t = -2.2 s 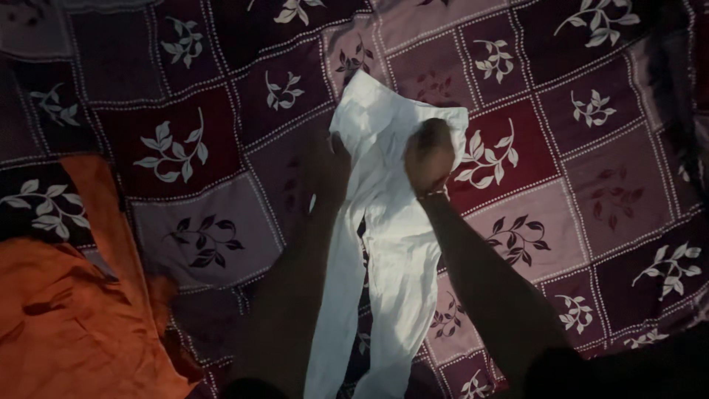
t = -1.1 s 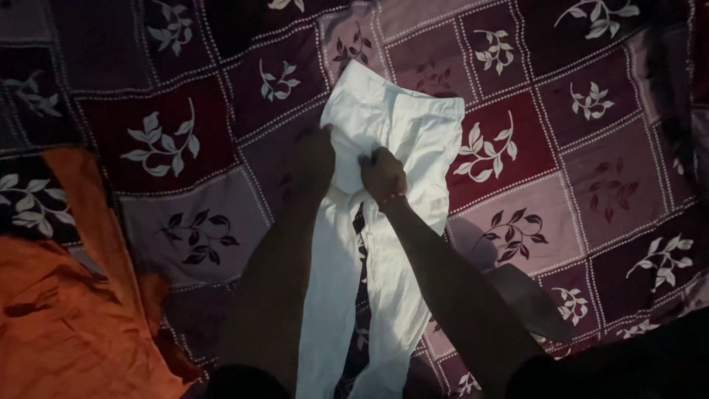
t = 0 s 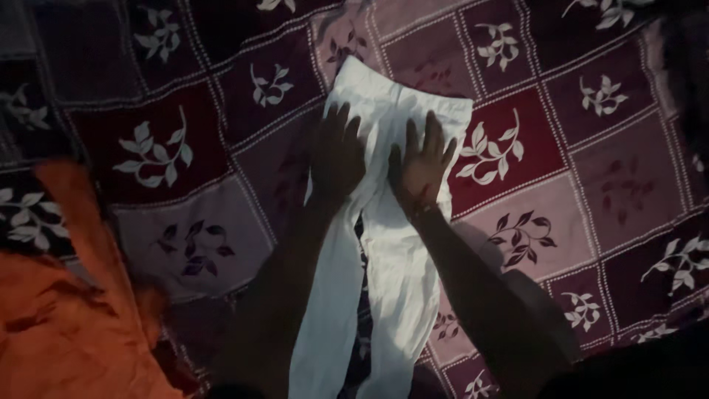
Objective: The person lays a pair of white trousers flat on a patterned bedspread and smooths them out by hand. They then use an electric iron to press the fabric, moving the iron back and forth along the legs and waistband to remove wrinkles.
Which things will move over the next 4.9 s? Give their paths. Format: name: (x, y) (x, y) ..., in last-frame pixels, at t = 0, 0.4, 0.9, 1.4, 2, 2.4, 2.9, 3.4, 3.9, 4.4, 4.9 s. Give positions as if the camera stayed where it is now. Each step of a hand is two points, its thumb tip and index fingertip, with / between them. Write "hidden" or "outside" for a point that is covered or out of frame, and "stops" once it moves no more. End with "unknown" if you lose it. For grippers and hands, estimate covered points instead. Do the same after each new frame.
white trousers: (371, 224) (371, 234) (361, 229) (363, 228) (359, 242) (366, 246) (367, 240) (376, 239) (375, 252) (377, 259) (388, 289)
left hand: (367, 143)/(358, 118) (325, 190)/(297, 172) (287, 212)/(277, 210) (292, 234)/(282, 235) (291, 286)/(276, 275) (289, 303)/(278, 289) (289, 322)/(273, 304) (289, 339)/(283, 333) (298, 355)/(286, 350) (305, 391)/(299, 366) outside
right hand: (393, 147)/(413, 117) (368, 196)/(372, 194) (346, 229)/(354, 233) (359, 234)/(366, 236) (348, 275)/(356, 277) (339, 309)/(352, 309) (336, 314)/(355, 303) (334, 325)/(348, 316) (337, 353)/(346, 336) (335, 374)/(345, 359) (536, 384)/(570, 389)

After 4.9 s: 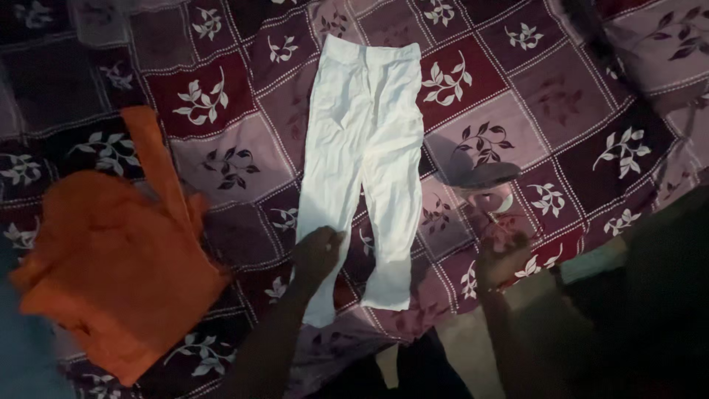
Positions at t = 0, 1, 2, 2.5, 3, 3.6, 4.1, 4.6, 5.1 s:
electric iron: (487, 187) (439, 158) (425, 161) (391, 160) (379, 156) (389, 156) (387, 156) (387, 157) (388, 123)
left hand: (342, 235)/(333, 238) (373, 251)/(368, 246) (397, 250)/(389, 216) (395, 265)/(371, 207) (393, 263)/(370, 212) (392, 252)/(372, 203) (378, 210)/(356, 153) (375, 207)/(355, 155) (375, 203)/(355, 153)
right hand: (485, 233)/(509, 227) (443, 162)/(456, 157) (426, 164)/(439, 162) (386, 157)/(402, 154) (384, 157)/(381, 148) (386, 143)/(401, 144) (384, 148)/(401, 149) (386, 155)/(397, 150) (391, 118)/(403, 117)

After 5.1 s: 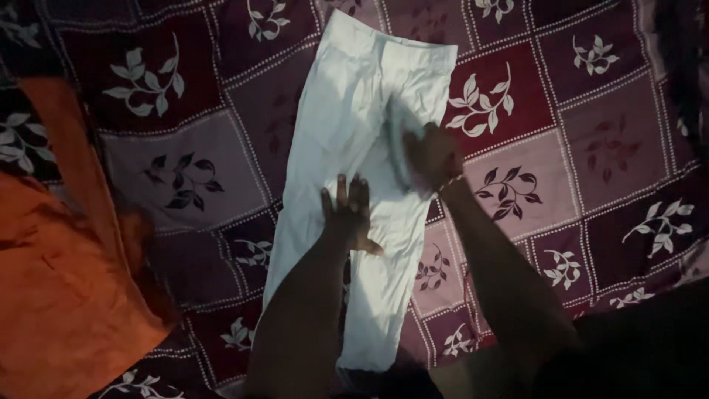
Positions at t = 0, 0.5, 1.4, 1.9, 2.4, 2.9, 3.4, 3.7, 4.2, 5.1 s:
electric iron: (409, 144) (450, 115) (410, 101) (409, 124) (411, 133) (421, 126) (412, 97) (433, 95) (373, 74) (350, 66)
left hand: (378, 255)/(361, 182) (382, 256)/(363, 183) (379, 255)/(360, 183) (382, 257)/(363, 182) (377, 185)/(382, 150) (376, 181)/(380, 146) (375, 180)/(379, 143) (373, 179)/(375, 139) (368, 174)/(364, 143) (365, 178)/(363, 151)
right hand: (414, 137)/(429, 138) (467, 98)/(468, 102) (405, 87)/(420, 98) (406, 119)/(414, 121) (405, 123)/(425, 131) (419, 129)/(435, 132) (412, 91)/(423, 97) (433, 83)/(451, 92) (371, 64)/(398, 62) (345, 50)/(370, 54)

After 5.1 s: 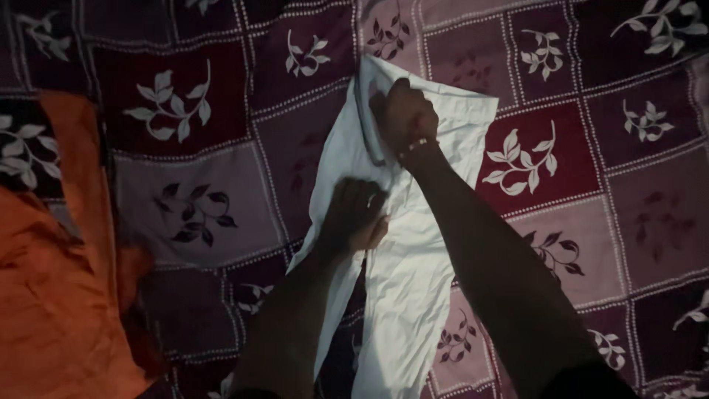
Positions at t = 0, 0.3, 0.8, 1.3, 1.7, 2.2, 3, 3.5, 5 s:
electric iron: (378, 110) (376, 112) (374, 148) (370, 160) (350, 180) (363, 201) (324, 264) (326, 249) (337, 244)
left hand: (383, 222)/(384, 195) (366, 227)/(350, 189) (327, 254)/(327, 213) (327, 248)/(321, 206) (327, 248)/(316, 203) (327, 246)/(306, 198) (295, 341)/(281, 281) (302, 340)/(283, 282) (300, 381)/(297, 335)
right hand: (374, 95)/(398, 100) (374, 94)/(395, 98) (376, 134)/(391, 128) (371, 151)/(383, 151) (347, 165)/(373, 164) (365, 194)/(360, 181) (320, 258)/(349, 255) (318, 238)/(350, 238) (330, 236)/(351, 238)

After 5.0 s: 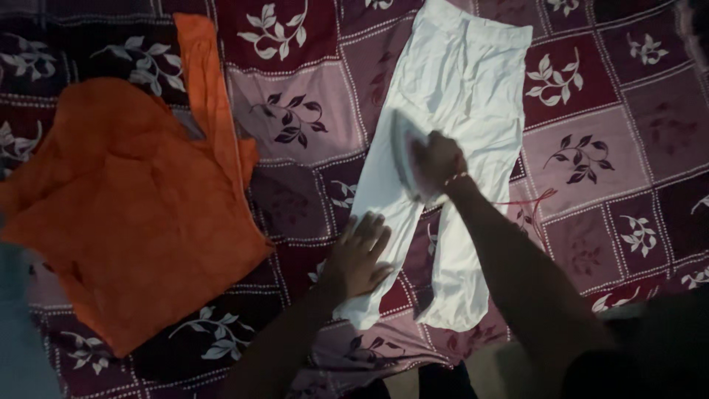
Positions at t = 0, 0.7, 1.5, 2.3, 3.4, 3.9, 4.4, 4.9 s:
electric iron: (413, 155) (411, 155) (403, 156) (400, 180) (411, 165) (397, 162) (408, 177) (408, 187)
left hand: (391, 268)/(386, 227) (395, 274)/(374, 223) (373, 253)/(374, 206) (367, 250)/(375, 202) (365, 250)/(369, 199) (362, 250)/(367, 198) (362, 253)/(368, 201) (371, 251)/(371, 198)
right hand: (409, 145)/(424, 151) (401, 138)/(425, 144) (397, 140)/(417, 148) (396, 175)/(414, 175) (407, 154)/(426, 162) (393, 153)/(412, 157) (408, 171)/(425, 174) (405, 179)/(419, 178)

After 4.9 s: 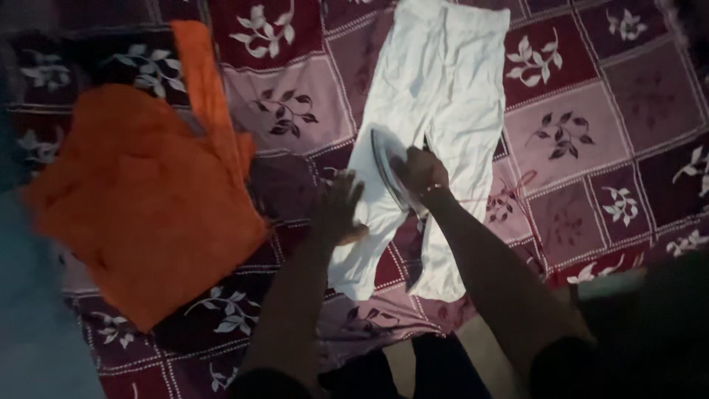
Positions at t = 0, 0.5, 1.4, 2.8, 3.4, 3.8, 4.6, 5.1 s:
white trousers: (424, 146) (424, 146) (424, 146) (420, 152) (433, 163) (440, 168) stops
electric iron: (395, 170) (386, 194) (372, 241) (456, 216) (462, 215) (461, 227) (465, 241) (462, 248)
left hand: (364, 230)/(361, 181) (378, 269)/(340, 226) (359, 283)/(325, 232) (413, 245)/(399, 241) (444, 285)/(441, 268) (442, 306)/(437, 261) (465, 329)/(466, 295) (462, 332)/(456, 292)
right hand: (392, 162)/(405, 161) (381, 188)/(398, 186) (365, 238)/(379, 230) (454, 216)/(461, 202) (463, 218)/(479, 214) (460, 230)/(474, 221) (469, 248)/(478, 235) (463, 251)/(471, 237)

